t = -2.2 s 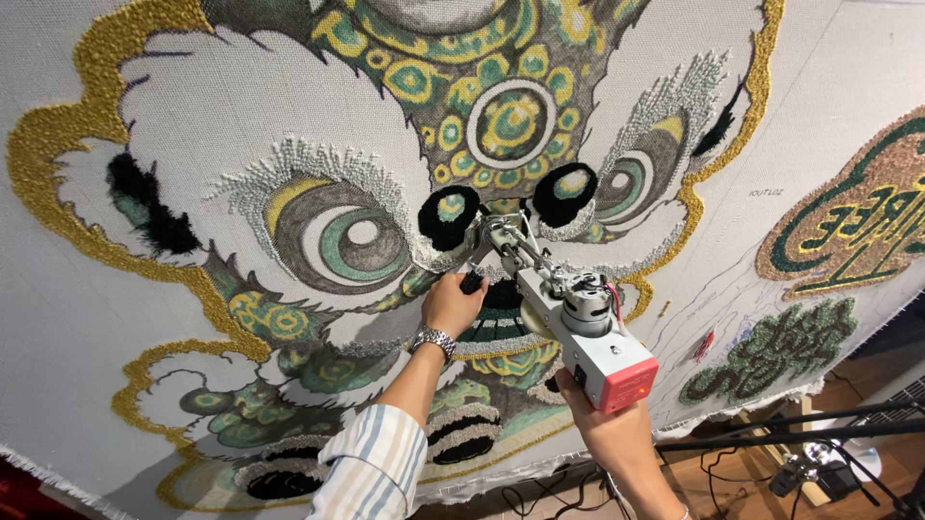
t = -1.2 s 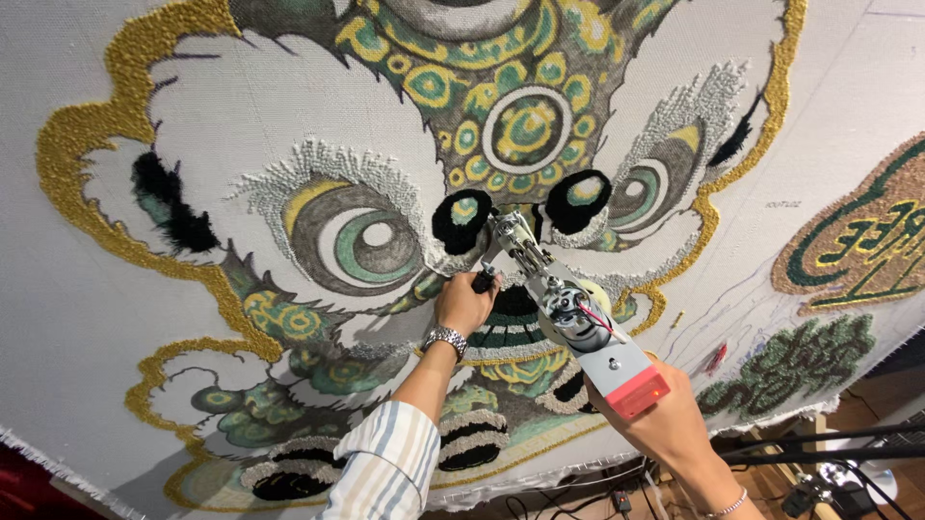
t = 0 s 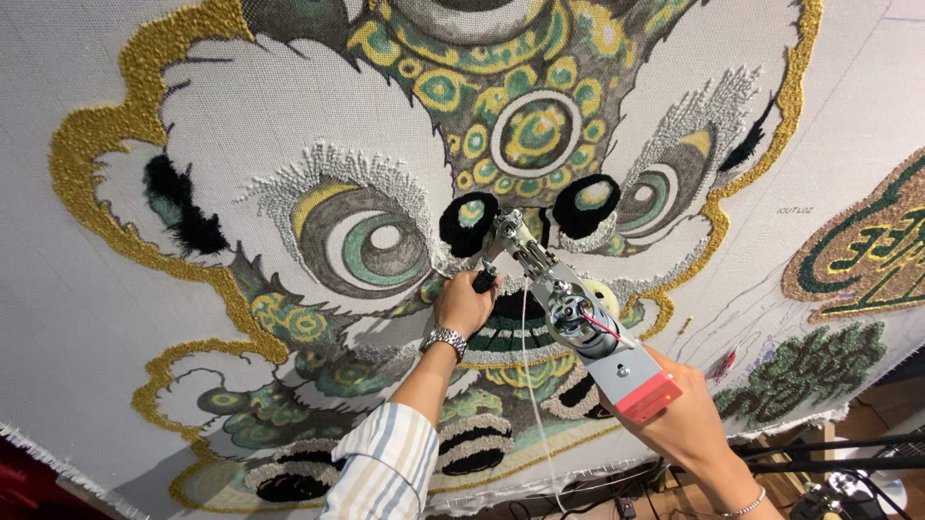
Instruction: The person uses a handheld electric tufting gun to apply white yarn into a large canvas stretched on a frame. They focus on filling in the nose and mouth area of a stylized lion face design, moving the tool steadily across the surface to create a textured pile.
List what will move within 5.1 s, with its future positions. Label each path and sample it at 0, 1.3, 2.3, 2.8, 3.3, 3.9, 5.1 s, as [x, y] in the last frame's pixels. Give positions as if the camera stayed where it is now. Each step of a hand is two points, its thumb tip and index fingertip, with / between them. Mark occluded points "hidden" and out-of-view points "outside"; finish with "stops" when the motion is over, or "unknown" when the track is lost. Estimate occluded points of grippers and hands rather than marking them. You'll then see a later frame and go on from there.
white and pink tufting gun: [585, 324] [677, 327] [680, 368] [665, 366] [657, 362] [623, 351] [592, 345]
white yarn strand: [532, 390] [559, 398] [563, 438] [550, 438] [547, 438] [540, 417] hidden
left hand: [503, 275]/[485, 289] [573, 306]/[584, 309] [567, 360]/[574, 363] [552, 364]/[552, 370] [547, 361]/[546, 365] [533, 337]/[536, 343] [519, 307]/[501, 324]
right hand: [606, 389]/[616, 367] [692, 399]/[693, 381] [717, 439]/[683, 418] [694, 432]/[661, 415] [680, 421]/[648, 409] [620, 411]/[610, 405] [571, 405]/[573, 421]

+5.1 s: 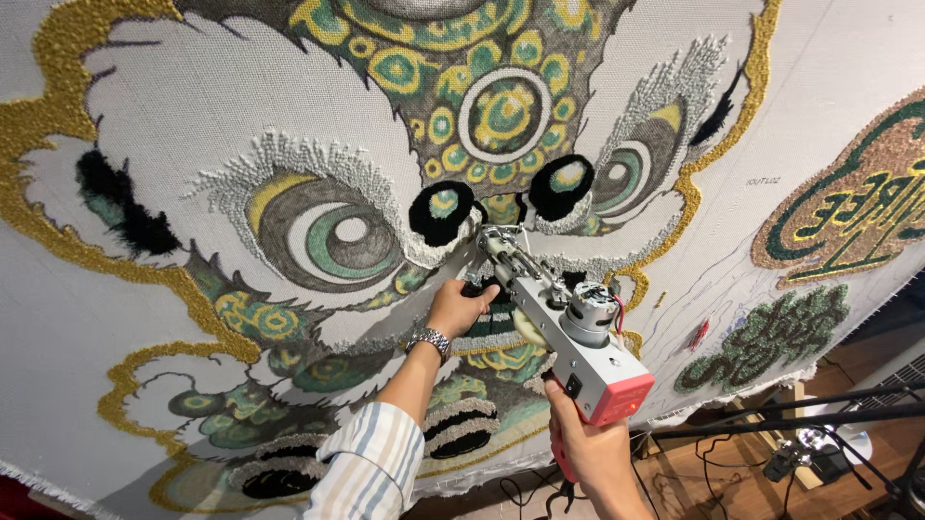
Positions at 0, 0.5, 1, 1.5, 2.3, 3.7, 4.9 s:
white and pink tufting gun: [571, 325] [573, 318] [600, 325] [699, 341] [516, 377] [507, 401] [514, 409]
white yarn strand: hidden hidden [510, 391] [577, 425] [467, 450] [470, 466] [475, 483]
left hand: [497, 290]/[481, 308] [499, 284]/[480, 301] [525, 297]/[523, 297] [582, 333]/[589, 337] [438, 388]/[446, 394] [434, 410]/[436, 437] [443, 431]/[446, 446]
right hand: [551, 387]/[554, 403] [555, 383]/[559, 398] [588, 394]/[593, 388] [741, 409]/[710, 394] [500, 305]/[498, 253] [494, 280]/[501, 268] [503, 270]/[483, 228]

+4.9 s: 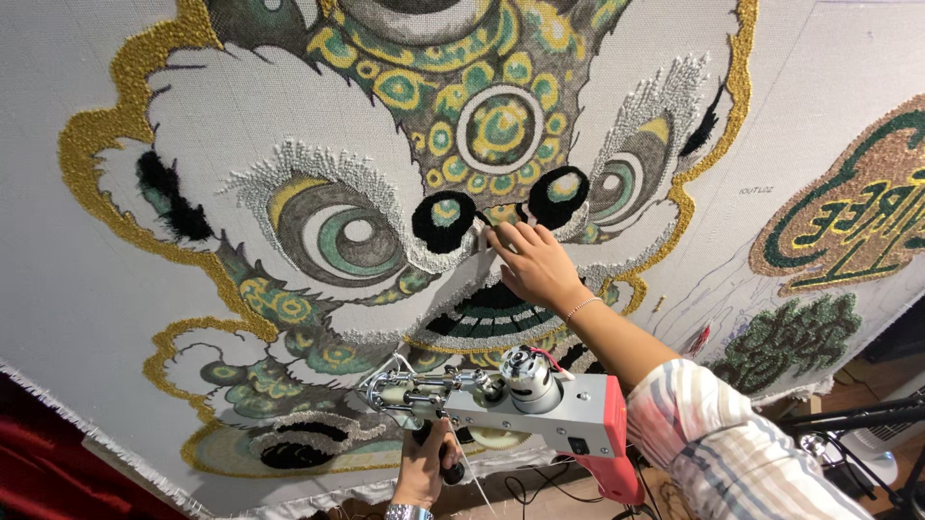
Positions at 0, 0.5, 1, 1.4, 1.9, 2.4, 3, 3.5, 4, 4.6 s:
white and pink tufting gun: [513, 404] [588, 381] [528, 323] [517, 368] [529, 422] [530, 401] [646, 360] [679, 356] [673, 353] [666, 349]
white yarn strand: [471, 471] [534, 506] [666, 481] [849, 389] [669, 260] [527, 444] [528, 465] [540, 433] [542, 424] [534, 413]
left hand: [444, 419]/[446, 435] [510, 381]/[512, 390] [459, 357]/[467, 354] [451, 385]/[452, 391] [453, 408]/[451, 412] [446, 392]/[449, 401] [540, 356]/[545, 355] [567, 341]/[564, 350] [563, 335]/[561, 344] [558, 329]/[552, 335]
right hand: [504, 270]/[487, 230] [534, 488]/[512, 451] outside [833, 287]/[807, 272] [783, 147]/[757, 154] [665, 368]/[642, 335] [687, 418]/[674, 414] [712, 421]/[676, 425] [700, 410]/[667, 419] [686, 404]/[656, 413]

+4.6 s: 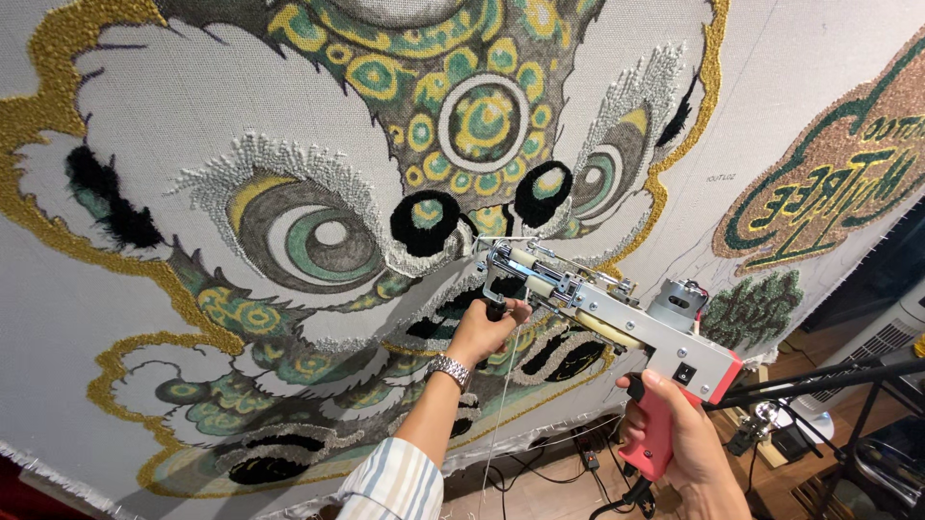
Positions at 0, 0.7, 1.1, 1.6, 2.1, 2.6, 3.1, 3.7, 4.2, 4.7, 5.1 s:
white and pink tufting gun: [629, 324] [614, 315] [598, 299] [545, 293] [541, 294] [530, 292] [540, 290] [535, 288] stops
white yarn strand: [504, 397] [503, 388] [498, 381] [483, 374] [489, 370] [487, 370] [483, 365] [478, 365] [495, 361] [500, 372] [517, 367]
left hand: [523, 311]/[518, 316] [518, 301]/[518, 308] [507, 286]/[498, 300] [458, 281]/[442, 279] [440, 275]/[421, 265] [434, 268]/[413, 259] [436, 267]/[417, 267] [434, 263]/[413, 255] [434, 266]/[411, 253] stops
right hand: [651, 376]/[622, 386] [637, 363]/[612, 375] [607, 349]/[595, 359] [545, 353]/[565, 331] [539, 360]/[548, 343] [543, 356]/[556, 336] [545, 344]/[555, 325] [538, 345]/[548, 325] [541, 351]/[554, 343] stops

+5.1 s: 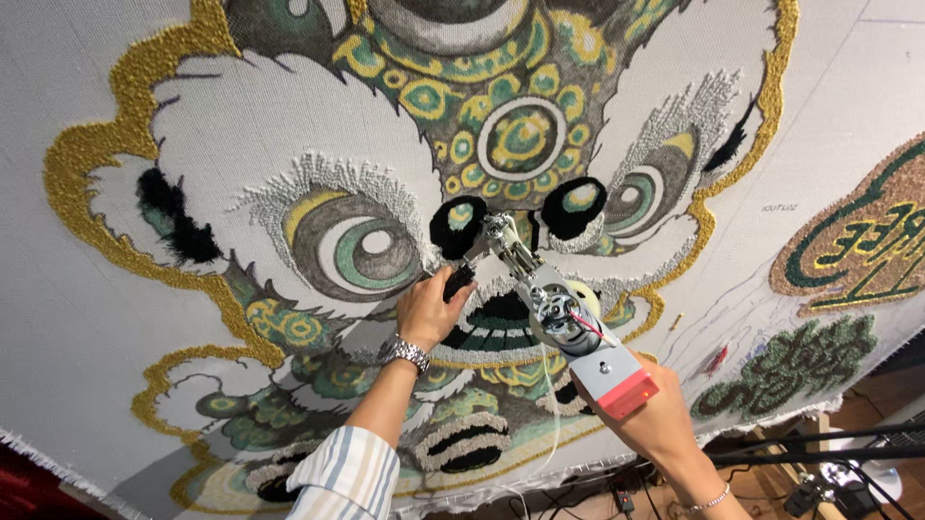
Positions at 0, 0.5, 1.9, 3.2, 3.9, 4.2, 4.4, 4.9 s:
white and pink tufting gun: [569, 321] [637, 317] [730, 373] [713, 392] [714, 393] [718, 395] [718, 392] [700, 386]
white yarn strand: [554, 397] [529, 404] [584, 426] [580, 439] [573, 454] [576, 447] [576, 447] [567, 437]
left hand: [474, 284]/[451, 269] [544, 313]/[539, 306] [502, 256]/[497, 252] [520, 270]/[494, 223] [607, 361]/[598, 351] [602, 361]/[595, 358] [601, 361]/[592, 362] [591, 365]/[584, 370]
right hand: [579, 385]/[594, 375] [650, 382]/[655, 362] [748, 438]/[715, 418] [732, 464]/[724, 435] [742, 469]/[702, 456] [740, 464]/[702, 454] [737, 463]/[703, 451] [717, 452]/[687, 441]

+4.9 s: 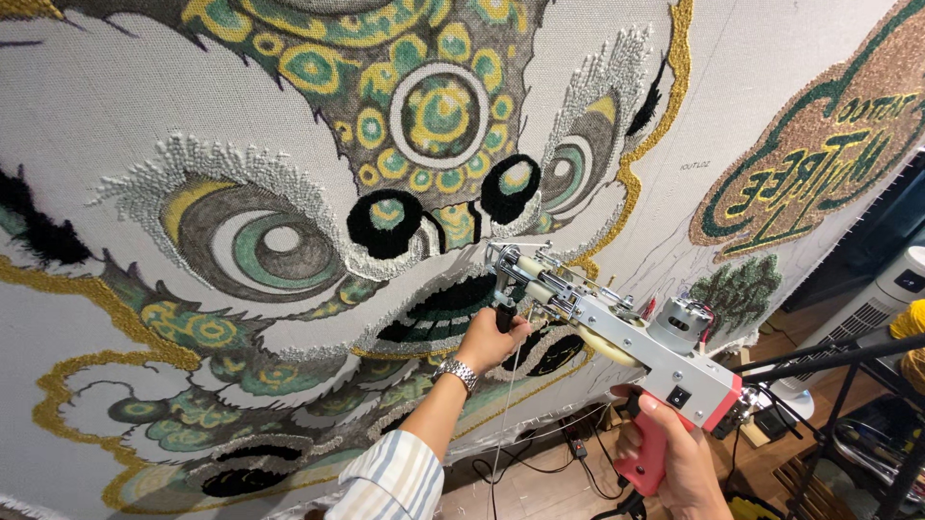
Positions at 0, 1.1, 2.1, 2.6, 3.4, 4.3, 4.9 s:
white and pink tufting gun: [630, 338] [618, 326] [600, 317] [553, 305] stops
white yarn strand: [509, 404] [498, 399] [505, 398] [488, 385] [488, 379] [481, 377] [513, 380]
left hand: [530, 329]/[524, 335] [519, 323]/[512, 326] [510, 315]/[491, 308] [465, 291]/[453, 292] [452, 283]/[438, 274] [454, 267]/[443, 262] [452, 266]/[442, 258]
right hand: [645, 402]/[620, 393] [631, 386]/[606, 382] [604, 376]/[592, 373] [556, 367]/[567, 349] [536, 370]/[541, 372] [533, 364]/[539, 362] [535, 361]/[541, 365]

